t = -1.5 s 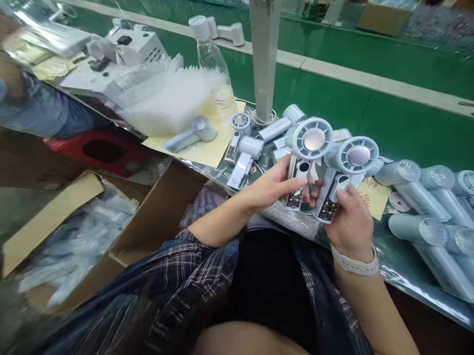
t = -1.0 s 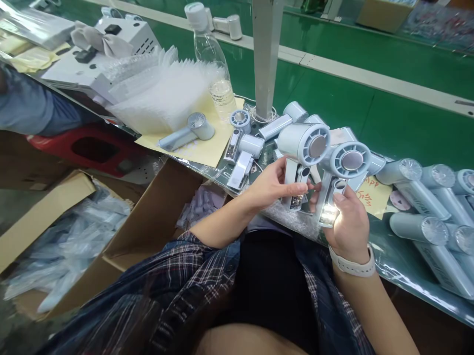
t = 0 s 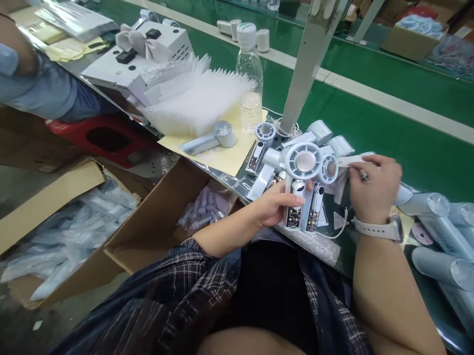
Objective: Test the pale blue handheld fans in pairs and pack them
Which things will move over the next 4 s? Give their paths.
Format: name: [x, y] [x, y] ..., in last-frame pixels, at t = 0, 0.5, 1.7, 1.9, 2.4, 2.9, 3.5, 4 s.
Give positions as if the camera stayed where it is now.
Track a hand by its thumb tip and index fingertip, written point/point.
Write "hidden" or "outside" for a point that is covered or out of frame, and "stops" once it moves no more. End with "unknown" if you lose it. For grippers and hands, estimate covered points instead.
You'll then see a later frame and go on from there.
pale blue handheld fan: [300, 179] [320, 203] [334, 194] [347, 190] [381, 209] [333, 221] [312, 212] [321, 226]
pale blue handheld fan: [321, 184] [343, 212] [365, 200] [383, 213] [408, 240] [368, 213] [353, 202] [361, 204]
white wiping cloth: [354, 161] hidden hidden hidden hidden hidden [374, 225] [381, 223]
left hand: [308, 203]/[307, 191] [329, 236]/[324, 217] [351, 239]/[336, 203] [365, 225]/[345, 191] [380, 249]/[378, 205] [318, 202]/[335, 227] [301, 205]/[322, 230] [317, 225]/[332, 240]
right hand: [353, 167]/[348, 167] [352, 191]/[349, 188] [352, 224]/[344, 200] [375, 234]/[362, 209] [409, 260]/[395, 231] [368, 233]/[362, 219] [375, 216]/[391, 203] [393, 209]/[375, 187]

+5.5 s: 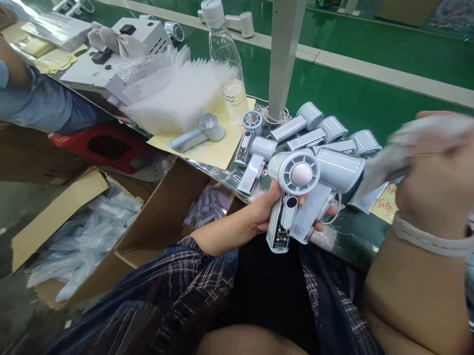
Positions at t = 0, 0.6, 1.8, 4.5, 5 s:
pale blue handheld fan: [290, 194] [347, 187] [391, 191] [337, 171] outside
pale blue handheld fan: [326, 185] [394, 193] outside outside outside
white wiping cloth: [407, 150] hidden hidden [338, 186] [338, 186]
left hand: [271, 184]/[298, 210] [370, 191]/[363, 184] [423, 213]/[385, 183] [348, 256]/[383, 153] [359, 191]/[347, 160]
right hand: [381, 147]/[406, 119] [391, 204]/[373, 185] outside/[469, 221] outside outside

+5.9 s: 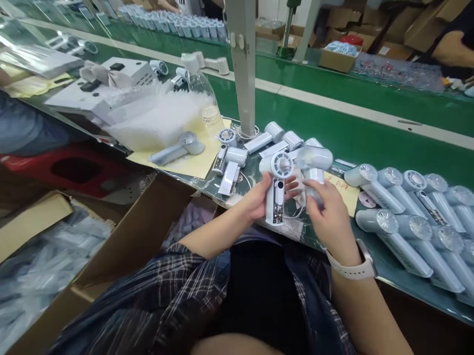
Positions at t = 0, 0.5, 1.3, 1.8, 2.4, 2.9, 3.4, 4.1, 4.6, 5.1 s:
pale blue handheld fan: [278, 183] [253, 170] [232, 158] [239, 162] [244, 173] [249, 172] [266, 170] [287, 174] stops
pale blue handheld fan: [313, 171] [270, 163] [255, 152] [256, 149] [265, 157] [274, 164] [346, 194] [323, 188] stops
white charging cable: [294, 212] [299, 212] [273, 209] [265, 209] [260, 230] [270, 236] hidden hidden hidden hidden
left hand: [268, 171]/[287, 179] [232, 170]/[265, 179] [208, 147]/[252, 165] [217, 170]/[257, 174] [211, 179]/[262, 183] [222, 165]/[266, 179] [268, 184]/[281, 177] [289, 210]/[287, 188] [289, 210]/[286, 193] [289, 195]/[283, 185]
right hand: [311, 194]/[303, 179] [297, 207]/[302, 208] [276, 211]/[274, 208] [268, 201]/[270, 221] [277, 205]/[276, 221] [287, 214]/[286, 228] [304, 213]/[313, 197] [307, 207]/[309, 196] [307, 208]/[309, 198] [314, 203]/[308, 200]

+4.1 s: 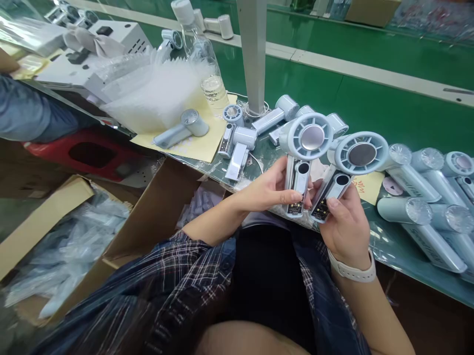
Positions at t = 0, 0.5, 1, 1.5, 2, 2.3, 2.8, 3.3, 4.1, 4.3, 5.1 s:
pale blue handheld fan: [304, 156] [301, 159] [300, 155] [298, 157] [300, 163] [312, 165] [292, 176] [264, 176] stops
pale blue handheld fan: [348, 173] [348, 174] [346, 176] [343, 177] [336, 183] [353, 183] [339, 189] [288, 178] [285, 176] [280, 178] [285, 177]
white wiping cloth: [320, 172] [320, 172] [320, 172] [320, 172] hidden hidden hidden [309, 164] [303, 153] [295, 160] [300, 146]
left hand: [307, 198]/[303, 173] [306, 198]/[301, 178] [306, 180]/[297, 169] [305, 177]/[297, 167] [297, 163]/[291, 164] [301, 172]/[295, 166] [288, 173]/[302, 181] [265, 167]/[278, 180] [261, 172]/[278, 184] stops
right hand: [326, 194]/[327, 182] [325, 196]/[328, 183] [334, 190]/[326, 186] [334, 192]/[326, 186] [352, 184]/[318, 183] [363, 189]/[335, 178] [347, 194]/[323, 193] [318, 161]/[317, 165] [300, 153]/[297, 159] [292, 164]/[293, 158] [297, 149]/[297, 159]

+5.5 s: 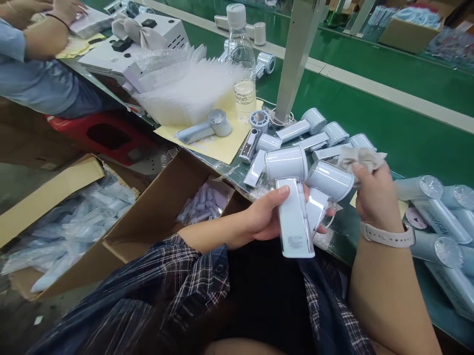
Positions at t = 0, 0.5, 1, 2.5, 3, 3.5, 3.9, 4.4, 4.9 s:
pale blue handheld fan: [291, 197] [319, 183] [353, 181] [332, 242] [283, 102] [329, 159] [380, 207] hidden hidden
pale blue handheld fan: [323, 194] [367, 186] [421, 213] [407, 280] [453, 273] outside [433, 251] [454, 246] outside
white wiping cloth: [361, 160] hidden hidden [335, 172] stops
left hand: [287, 187]/[305, 205] [349, 219]/[337, 204] [348, 198]/[349, 179] [345, 229]/[360, 220] unknown
right hand: [355, 163]/[362, 152] [344, 210]/[342, 191] [441, 224]/[386, 214] [353, 256]/[389, 236] unknown

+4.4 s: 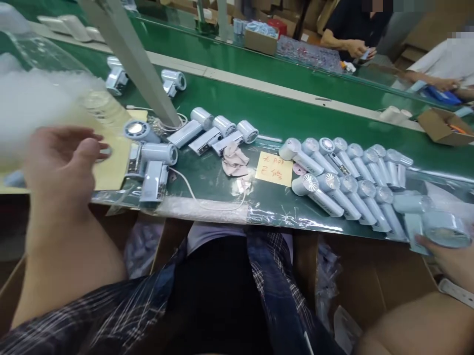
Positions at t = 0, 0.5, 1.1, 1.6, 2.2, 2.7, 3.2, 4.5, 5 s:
pale blue handheld fan: [290, 181] [294, 171] [194, 196] [178, 209] [210, 200] [228, 198] [253, 193] [228, 192] outside
bubble wrap bag: hidden hidden hidden hidden outside [91, 150] [201, 177] [203, 156] outside
left hand: [108, 142]/[141, 162] [115, 172]/[122, 170] [88, 182]/[94, 175] [113, 177]/[114, 178] [47, 145]/[24, 136] [146, 157]/[129, 153] [218, 204]/[225, 209] [206, 206]/[235, 194] outside

